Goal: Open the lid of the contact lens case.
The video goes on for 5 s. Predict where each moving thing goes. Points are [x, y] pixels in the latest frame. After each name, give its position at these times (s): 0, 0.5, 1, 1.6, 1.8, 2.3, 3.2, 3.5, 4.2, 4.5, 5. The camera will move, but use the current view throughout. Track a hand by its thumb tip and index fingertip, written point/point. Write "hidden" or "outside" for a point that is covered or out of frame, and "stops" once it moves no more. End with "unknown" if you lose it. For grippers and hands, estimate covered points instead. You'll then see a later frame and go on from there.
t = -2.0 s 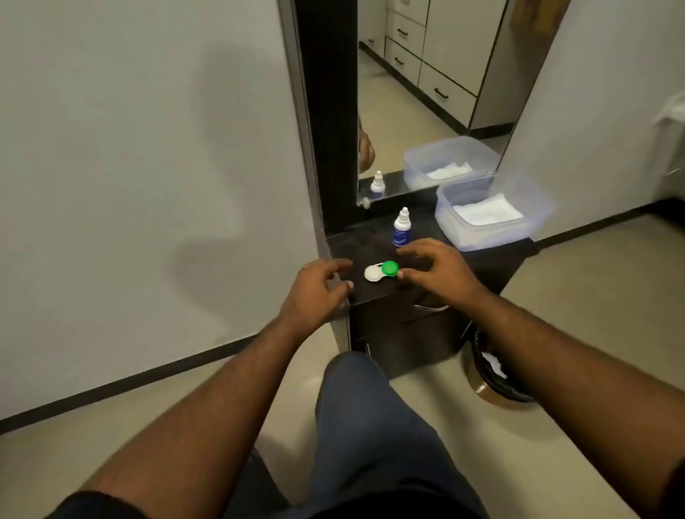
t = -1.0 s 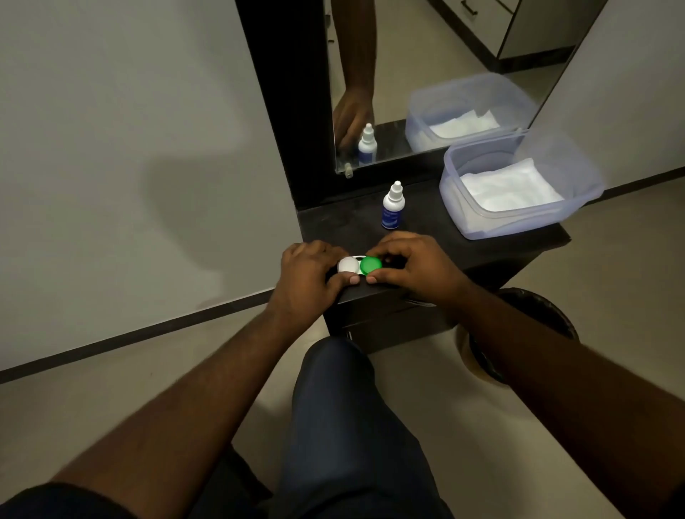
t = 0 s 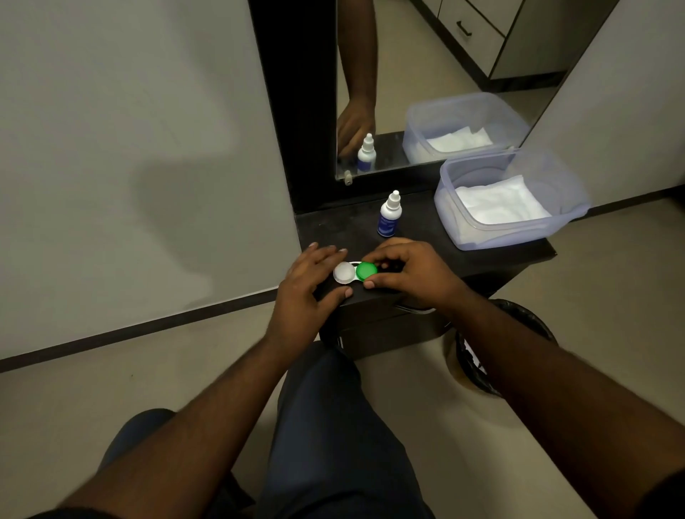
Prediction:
translucent white lens case cap: [344, 273] [343, 266] [338, 246] stops
green lens case cap: [367, 272] [366, 272] [366, 271] [365, 272] [365, 273] [365, 274] [365, 275] [365, 274] [364, 270] [375, 236] [361, 242]
left hand: [349, 289]/[343, 253] [353, 277]/[347, 244] [338, 228]/[335, 237] [352, 288]/[343, 262] [353, 290]/[344, 266] [352, 285]/[350, 261] stops
right hand: [365, 285]/[361, 260] [365, 285]/[360, 258] [365, 285]/[360, 257] [364, 289]/[358, 256] [364, 288]/[361, 262] [365, 288]/[361, 269] [369, 294]/[355, 253] [374, 285]/[349, 260] [371, 277]/[350, 260] [375, 252]/[368, 227] [364, 256]/[359, 230]

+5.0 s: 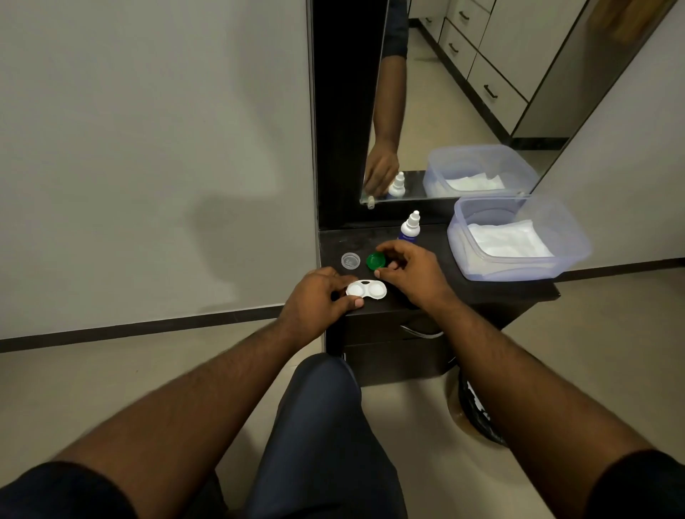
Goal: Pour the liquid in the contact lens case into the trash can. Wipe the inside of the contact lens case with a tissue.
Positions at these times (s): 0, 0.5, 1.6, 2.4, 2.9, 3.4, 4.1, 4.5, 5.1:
white contact lens case: [366, 290] [378, 288] [619, 352] hidden hidden hidden [441, 318] [409, 285] [402, 283]
white tissue: [508, 240] [508, 240] [508, 240] [508, 240] [508, 240] [508, 240] [508, 240] [508, 240] [491, 240]
left hand: [362, 298]/[362, 274] [375, 295]/[374, 274] [548, 302]/[544, 303] [540, 305]/[545, 300] [543, 303]/[546, 297] [537, 305]/[545, 298] [432, 309]/[432, 308] [400, 283]/[398, 286] [392, 278]/[390, 285]
right hand: [377, 274]/[376, 249] [401, 304]/[409, 275] [613, 365]/[633, 351] [599, 351]/[589, 343] [589, 353]/[583, 341] [601, 342]/[590, 332] [447, 337]/[450, 304] [488, 252]/[481, 235] [499, 242]/[497, 235]

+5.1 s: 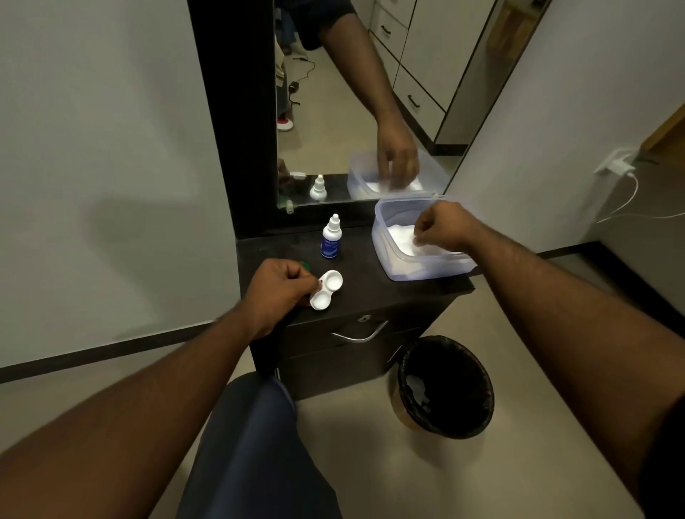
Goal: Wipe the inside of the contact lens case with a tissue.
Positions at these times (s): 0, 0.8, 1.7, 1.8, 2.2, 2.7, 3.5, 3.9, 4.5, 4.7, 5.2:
white contact lens case: [326, 290] [327, 290] [326, 289] [326, 290] [317, 295] [301, 300] [297, 302] [297, 302] [296, 304] stops
white tissue: [412, 240] [417, 241] [413, 239] [416, 238] [412, 207] [337, 319] [322, 318] [306, 313] [303, 321] [305, 322] [300, 318]
left hand: [315, 286]/[313, 293] [316, 285]/[315, 293] [315, 283]/[315, 291] [315, 283]/[314, 291] [308, 288]/[304, 294] [292, 298]/[294, 297] [291, 302]/[289, 299] [291, 302]/[291, 298] [289, 302]/[288, 302] stops
right hand: [419, 242]/[417, 235] [423, 231]/[424, 226] [385, 227]/[392, 226] [388, 226]/[397, 223] [424, 181]/[407, 156] [335, 301]/[338, 286] [334, 292]/[346, 267] [317, 308]/[318, 299] [303, 318]/[297, 301] [308, 327]/[293, 304] [297, 334]/[290, 314]

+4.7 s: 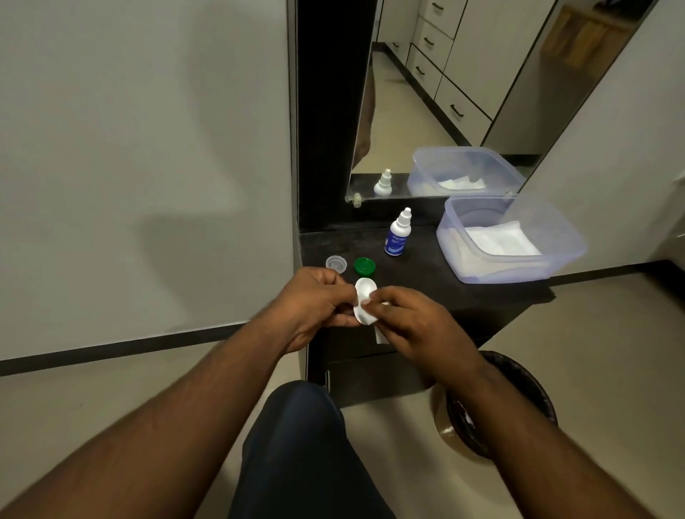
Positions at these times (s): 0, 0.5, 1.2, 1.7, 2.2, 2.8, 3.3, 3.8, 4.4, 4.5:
white tissue: [374, 320] [368, 315] [367, 310] [391, 314] [368, 322] [371, 326] [368, 332] [394, 332] [362, 317] [361, 317]
right hand: [378, 325]/[363, 299] [367, 332]/[359, 309] [370, 320]/[357, 307] [391, 316]/[378, 294] [385, 336]/[371, 313] [376, 336]/[358, 316] [377, 331]/[369, 321] [404, 312]/[392, 300] [367, 323]/[364, 317] [362, 322]/[367, 321]

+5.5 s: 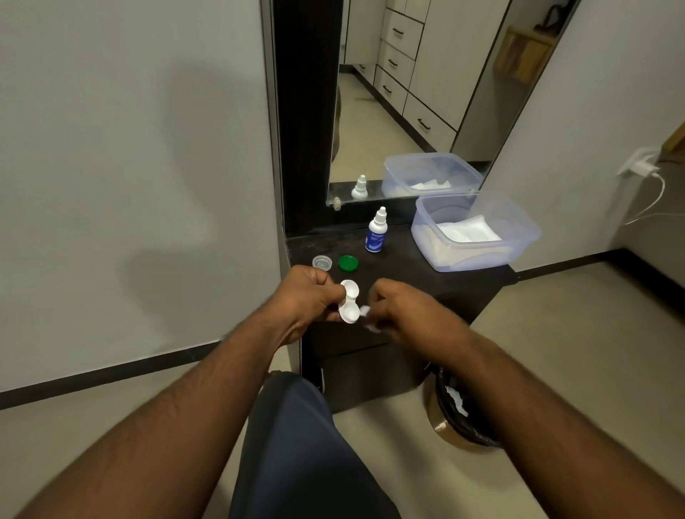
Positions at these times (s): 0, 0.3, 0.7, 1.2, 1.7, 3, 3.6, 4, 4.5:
white tissue: [367, 316] [375, 317] [356, 308] [367, 316] [365, 332] [360, 334] [360, 341] [357, 342] [347, 338]
right hand: [370, 324]/[361, 317] [380, 305]/[376, 293] [359, 310]/[356, 299] [361, 307]/[361, 306] [365, 313]/[358, 314] [355, 324]/[353, 316] [358, 324]/[360, 320] [351, 318]/[360, 326] [352, 311]/[359, 320]

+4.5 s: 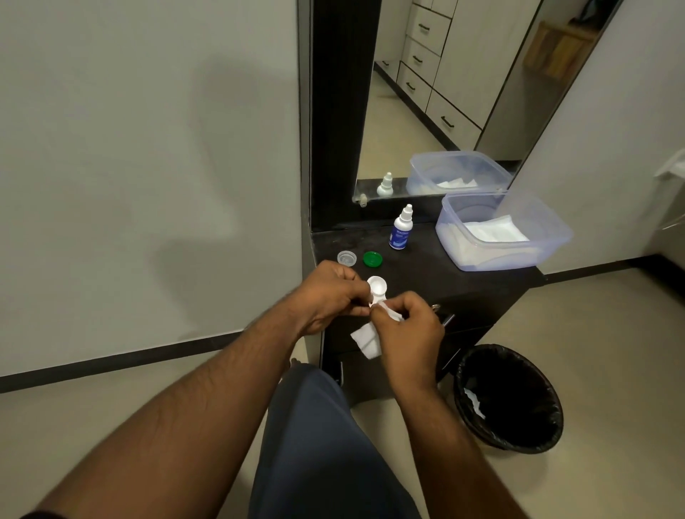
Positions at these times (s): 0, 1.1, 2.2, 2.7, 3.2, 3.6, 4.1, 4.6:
white tissue: [371, 332] [403, 308] [391, 320] [447, 270] [399, 284] [402, 288] [404, 288] [399, 293]
left hand: [369, 299]/[372, 300] [377, 289]/[380, 292] [379, 290]/[379, 289] [375, 286]/[377, 287] [378, 287]/[384, 289] [375, 290]/[381, 290] stops
right hand: [377, 306]/[384, 315] [400, 307]/[397, 294] [394, 315]/[394, 307] [442, 266]/[445, 261] [404, 317]/[398, 289] [401, 288]/[390, 280] [407, 286]/[401, 274] [390, 286]/[397, 279]

